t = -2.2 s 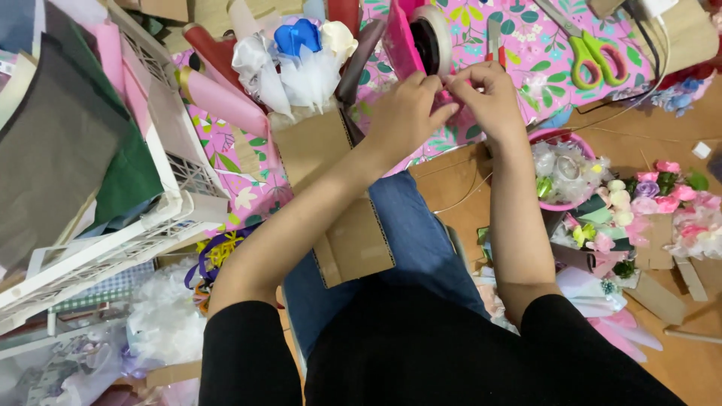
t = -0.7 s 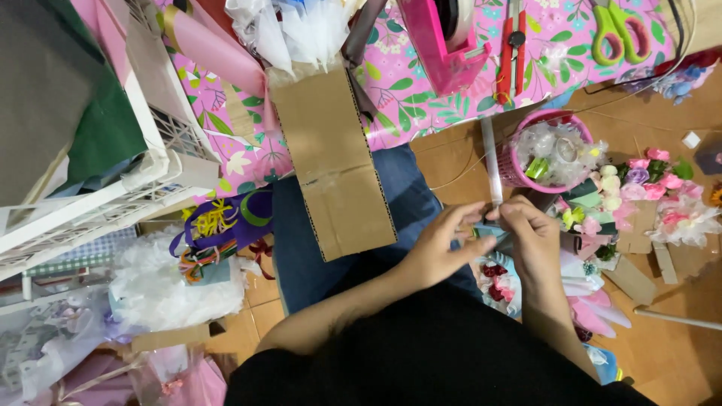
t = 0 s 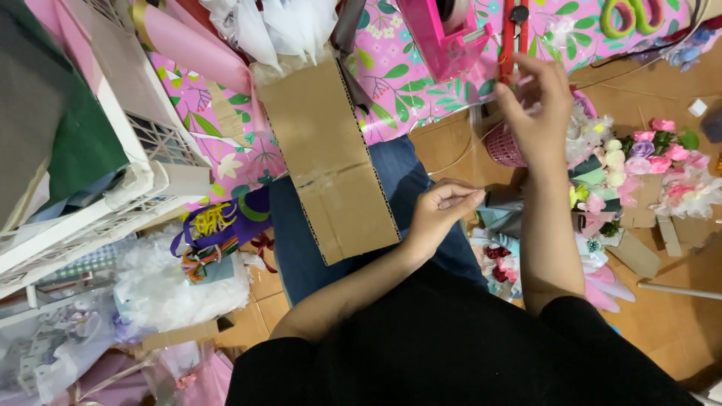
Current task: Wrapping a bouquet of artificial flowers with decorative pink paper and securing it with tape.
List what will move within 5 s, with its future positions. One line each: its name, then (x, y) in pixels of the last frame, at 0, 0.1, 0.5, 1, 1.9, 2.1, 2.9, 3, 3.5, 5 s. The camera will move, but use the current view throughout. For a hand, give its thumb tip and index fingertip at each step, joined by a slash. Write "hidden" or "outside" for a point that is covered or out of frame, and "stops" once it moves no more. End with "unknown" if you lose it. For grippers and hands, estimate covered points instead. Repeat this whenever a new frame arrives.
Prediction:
satin rose bouquet with paper wrap and cardboard base: (294, 63) (294, 63) (294, 63) (294, 63) (294, 63) (294, 63) (294, 63) (294, 63) (299, 66) (355, 110)
strip of clear tape: (478, 147) (480, 151) (468, 143) (456, 134) (462, 136) (466, 158) (231, 119) (220, 117) (254, 111) (362, 154)
pink tape dispenser: (442, 25) (442, 25) (436, 9) (441, 14) outside stops
left hand: (482, 199)/(482, 193) (484, 201)/(484, 197) (468, 202)/(466, 202) (450, 202)/(446, 207) (460, 207)/(458, 209) (463, 239)/(459, 233) (218, 191)/(226, 188) (210, 189)/(219, 183) (233, 171)/(243, 175) (278, 189)/(288, 196)
right hand: (496, 86)/(508, 60) (468, 62)/(490, 25) (441, 50)/(472, 40) (447, 57)/(477, 27) (462, 50)/(463, 62) (482, 61)/(479, 68) (246, 35)/(250, 21) (224, 30)/(226, 20) (305, 77)/(299, 70) (450, 100)/(452, 92)

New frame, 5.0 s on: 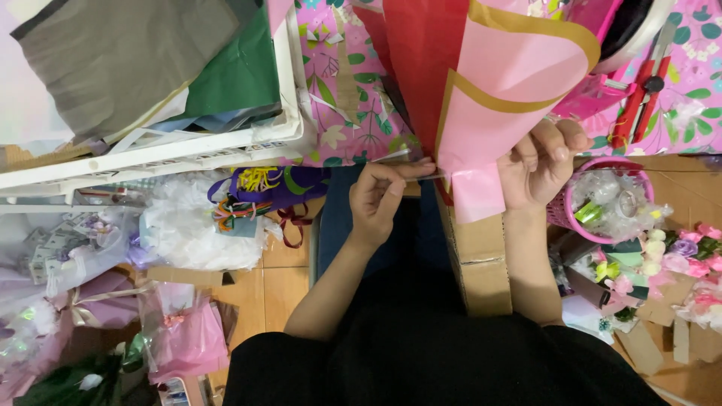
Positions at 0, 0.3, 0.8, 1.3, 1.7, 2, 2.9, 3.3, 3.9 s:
satin rose bouquet with paper wrap and cardboard base: (474, 124) (470, 124) (472, 124) (471, 121) (469, 122) (466, 122) (469, 123) (467, 121) (476, 143)
strip of clear tape: (479, 169) (475, 167) (480, 165) (484, 165) (481, 166) (478, 166) (483, 169) (484, 168) (496, 190)
left hand: (400, 176)/(404, 186) (396, 173)/(402, 181) (397, 167)/(403, 171) (415, 148)/(416, 152) (418, 143)/(419, 147) (418, 142)/(418, 144) (423, 141)/(409, 141) (416, 141)/(416, 138) (418, 152)/(412, 146)
right hand: (575, 145)/(583, 138) (557, 145)/(573, 137) (557, 147)/(575, 141) (553, 144)/(572, 146) (548, 152)/(573, 150) (548, 154)/(571, 151) (552, 156)/(574, 153) (564, 148)/(569, 142) (585, 182)/(591, 178)

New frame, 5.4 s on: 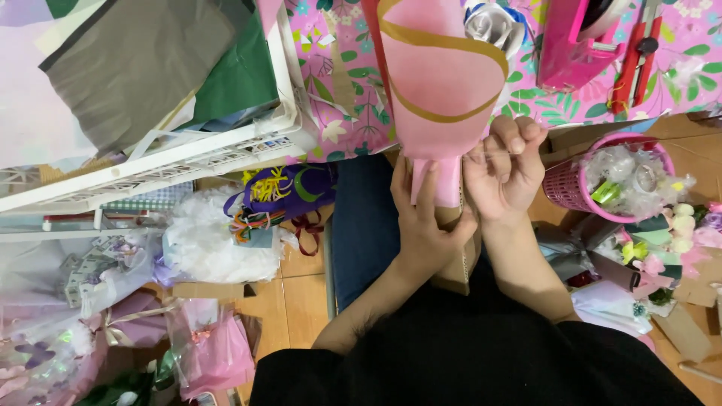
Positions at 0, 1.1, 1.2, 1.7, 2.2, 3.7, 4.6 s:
satin rose bouquet with paper wrap and cardboard base: (440, 122) (448, 95) (452, 94) (463, 97) (467, 89) (472, 118) (469, 139)
strip of clear tape: (474, 155) (458, 125) (463, 124) (469, 125) (475, 117) hidden hidden
left hand: (465, 204)/(432, 161) (450, 188)/(408, 140) (452, 189)/(411, 141) (456, 190)/(416, 141) (460, 187)/(415, 134) (423, 169)/(401, 129) (427, 182)/(415, 162)
right hand: (541, 132)/(533, 127) (455, 130)/(486, 109) (452, 127)/(487, 109) (460, 123)/(506, 98) (490, 109)/(508, 111) (483, 171)/(499, 145) (461, 169)/(476, 152)

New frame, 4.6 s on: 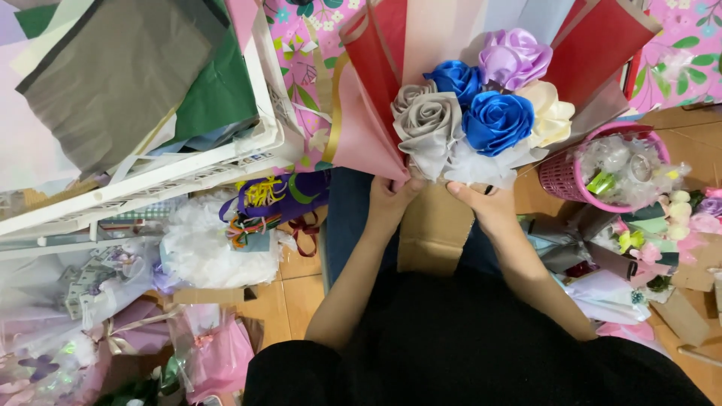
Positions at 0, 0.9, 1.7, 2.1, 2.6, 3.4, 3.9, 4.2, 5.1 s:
satin rose bouquet with paper wrap and cardboard base: (457, 141) (461, 137) (460, 138) (454, 133) (464, 126) (431, 143) (443, 152) (446, 153) (450, 128)
left hand: (418, 184)/(405, 163) (393, 167)/(401, 162) (371, 95)/(351, 103) (330, 97)/(331, 78) (418, 201)/(376, 146) (404, 191)/(391, 155) (412, 195)/(403, 159) (415, 196)/(406, 156) (415, 180)/(397, 144)
right hand: (448, 174)/(463, 156) (453, 175)/(470, 149) (450, 182)/(464, 148) (447, 174)/(465, 141) (462, 177)/(477, 141) (601, 145)/(586, 135) (572, 186)/(540, 167) (579, 207)/(600, 196) unknown

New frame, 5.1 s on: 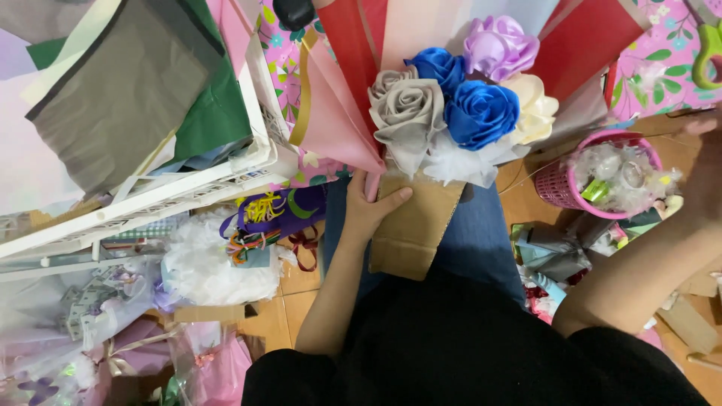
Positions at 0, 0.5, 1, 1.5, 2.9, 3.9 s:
satin rose bouquet with paper wrap and cardboard base: (440, 138) (427, 131) (446, 148) (446, 152) (434, 156) (425, 86)
left hand: (408, 189)/(390, 155) (414, 185)/(378, 148) (383, 195)/(381, 165) (350, 133)/(339, 101) (403, 199)/(391, 200) (409, 204)/(374, 161)

